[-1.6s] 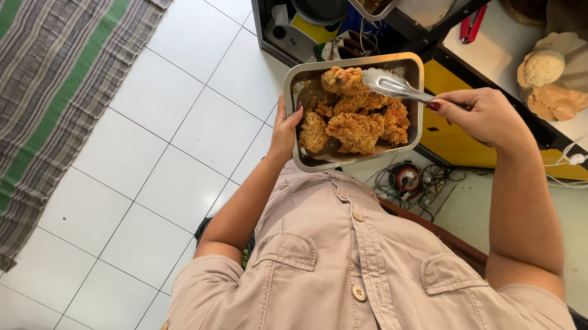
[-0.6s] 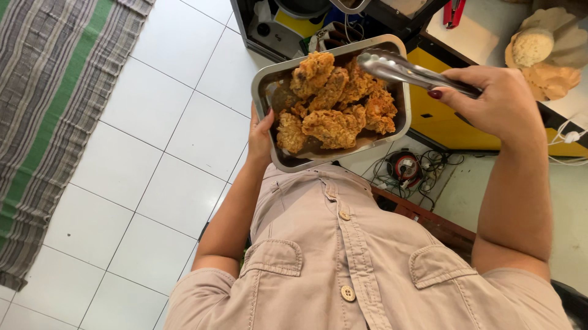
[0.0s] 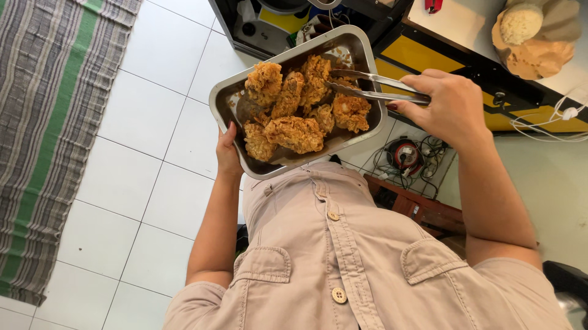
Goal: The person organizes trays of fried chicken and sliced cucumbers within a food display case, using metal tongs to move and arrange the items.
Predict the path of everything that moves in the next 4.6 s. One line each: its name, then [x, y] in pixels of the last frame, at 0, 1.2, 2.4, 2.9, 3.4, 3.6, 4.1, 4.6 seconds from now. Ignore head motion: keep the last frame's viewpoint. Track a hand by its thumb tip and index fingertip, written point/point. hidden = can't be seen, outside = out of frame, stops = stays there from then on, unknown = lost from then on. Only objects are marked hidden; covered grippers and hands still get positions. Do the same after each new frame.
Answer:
metal tongs: [381, 87] outside outside outside outside outside outside outside
steel tray of fried chicken: [298, 103] [225, 75] [170, 24] [167, 23] [166, 19] [166, 17] [166, 16] [160, 15]
small fried chicken piece: [258, 142] [199, 119] [140, 59] stops
chunky fried chicken piece: [264, 83] [186, 61] [138, 1] [135, 2] outside outside outside outside
left hand: [232, 123]/[235, 107] [166, 103]/[168, 88] [110, 35]/[115, 26] [109, 37]/[115, 28] [106, 34]/[111, 24] [106, 33]/[111, 23] [107, 32]/[111, 23] [101, 37]/[104, 27]
right hand: [393, 106]/[406, 83] [335, 19]/[352, 3] outside outside outside outside outside outside

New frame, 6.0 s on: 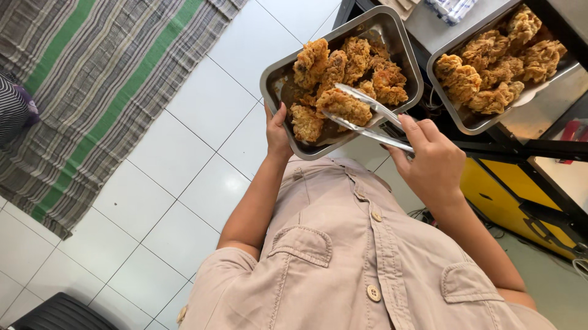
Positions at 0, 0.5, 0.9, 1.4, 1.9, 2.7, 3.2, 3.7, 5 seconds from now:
metal tongs: [372, 119] [349, 147] [345, 146] [375, 163] [424, 190] [582, 287] outside outside outside
steel tray of fried chicken: [342, 84] [340, 89] [342, 90] [365, 101] [419, 135] [548, 195] outside outside outside
small fried chicken piece: [307, 124] [309, 122] [307, 116] [334, 127] [386, 147] outside outside outside outside
chunky fried chicken piece: [311, 63] [312, 65] [314, 65] [344, 71] [396, 99] [551, 153] [584, 143] outside outside
left hand: [283, 104]/[279, 88] [284, 107]/[278, 92] [286, 110]/[279, 94] [307, 113]/[300, 95] [352, 128]/[350, 109] [505, 146]/[504, 128] [536, 153]/[540, 150] [548, 165]/[549, 156] outside
right hand: [386, 146]/[397, 119] [370, 168]/[371, 141] [363, 167]/[371, 143] [387, 191]/[393, 174] [438, 224]/[425, 210] [576, 301]/[566, 285] outside outside outside

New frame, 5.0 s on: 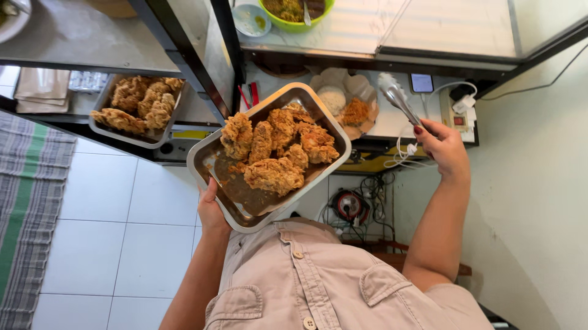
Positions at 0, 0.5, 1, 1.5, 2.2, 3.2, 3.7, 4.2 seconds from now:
metal tongs: [402, 105] [414, 102] [395, 107] [394, 96] [415, 104] [375, 94] [266, 138] [201, 156]
steel tray of fried chicken: [269, 157] [305, 37] outside outside outside outside stops
steel tray of fried chicken: [138, 108] [138, 108] [138, 108] [138, 108] [138, 108] [138, 108] [138, 108] [177, 100]
chunky fried chicken piece: [236, 136] outside outside outside outside hidden hidden hidden
long fried chicken piece: [119, 120] [119, 120] [119, 120] [119, 120] [119, 120] [119, 120] [119, 120] [154, 118]
left hand: [211, 178]/[213, 163] [175, 70]/[199, 50] outside outside outside outside [138, 144]/[147, 138] [174, 136]/[175, 135]
right hand: [417, 129]/[414, 122] [422, 131]/[414, 121] [407, 136]/[399, 124] [405, 126]/[401, 112] [419, 131]/[419, 121] [390, 119]/[367, 112] [261, 161]/[265, 165] [194, 174]/[199, 180]

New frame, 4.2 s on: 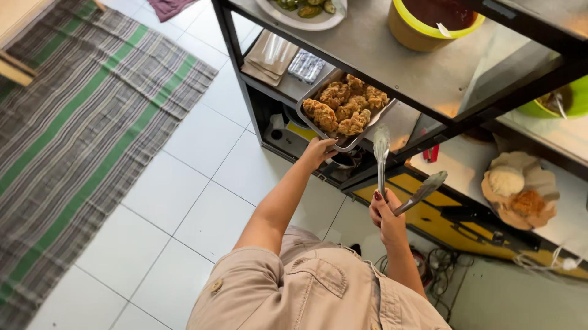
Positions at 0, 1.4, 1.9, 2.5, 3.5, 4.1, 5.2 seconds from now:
metal tongs: [397, 181] [549, 281] outside outside outside outside outside
steel tray of fried chicken: [345, 108] [393, 206] outside outside outside outside hidden
long fried chicken piece: [320, 115] [341, 205] [561, 161] hidden hidden hidden hidden
left hand: [334, 139]/[330, 138] [341, 256]/[343, 244] [532, 238]/[546, 231] outside outside outside unknown
right hand: [381, 194]/[378, 200] [507, 274]/[501, 285] outside outside outside outside/[579, 238] [572, 243]/[563, 251]

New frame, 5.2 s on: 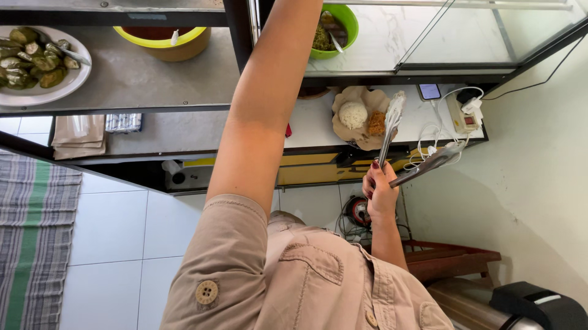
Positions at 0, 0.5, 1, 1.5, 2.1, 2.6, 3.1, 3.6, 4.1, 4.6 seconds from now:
metal tongs: [404, 154] [413, 162] [400, 144] [402, 139] [292, 187] [231, 184] [189, 28] [190, 4] [248, 8] [269, 47]
right hand: [376, 164]/[375, 173] [399, 177]/[389, 174] [395, 164]/[414, 155] [407, 158]/[421, 145] [301, 212]/[306, 199] [247, 206]/[246, 188] [217, 71]/[224, 46] [224, 48]/[220, 2] [290, 51]/[287, 7] [303, 88]/[307, 61]

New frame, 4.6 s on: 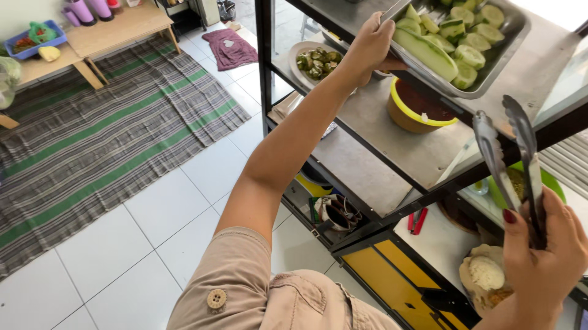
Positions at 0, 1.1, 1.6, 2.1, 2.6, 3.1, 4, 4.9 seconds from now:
metal tongs: [514, 170] [312, 269] [324, 269] [324, 273] [321, 269] [342, 279] [336, 264] [338, 256]
steel tray of sliced cucumbers: [452, 39] [294, 237] [309, 243] [320, 247] [327, 238] [330, 243] [324, 236] [329, 245]
left hand: [392, 24]/[399, 17] [254, 246]/[262, 229] [265, 252]/[273, 236] [277, 255]/[285, 239] [283, 255]/[290, 240] [283, 253]/[292, 238] [276, 246]/[286, 232] [282, 251]/[291, 237]
right hand: [514, 215]/[539, 202] [321, 291]/[330, 271] [334, 291]/[341, 276] [331, 300]/[341, 280] [329, 297]/[342, 280] [357, 311]/[368, 289] [353, 300]/[364, 281] [345, 283]/[356, 264]

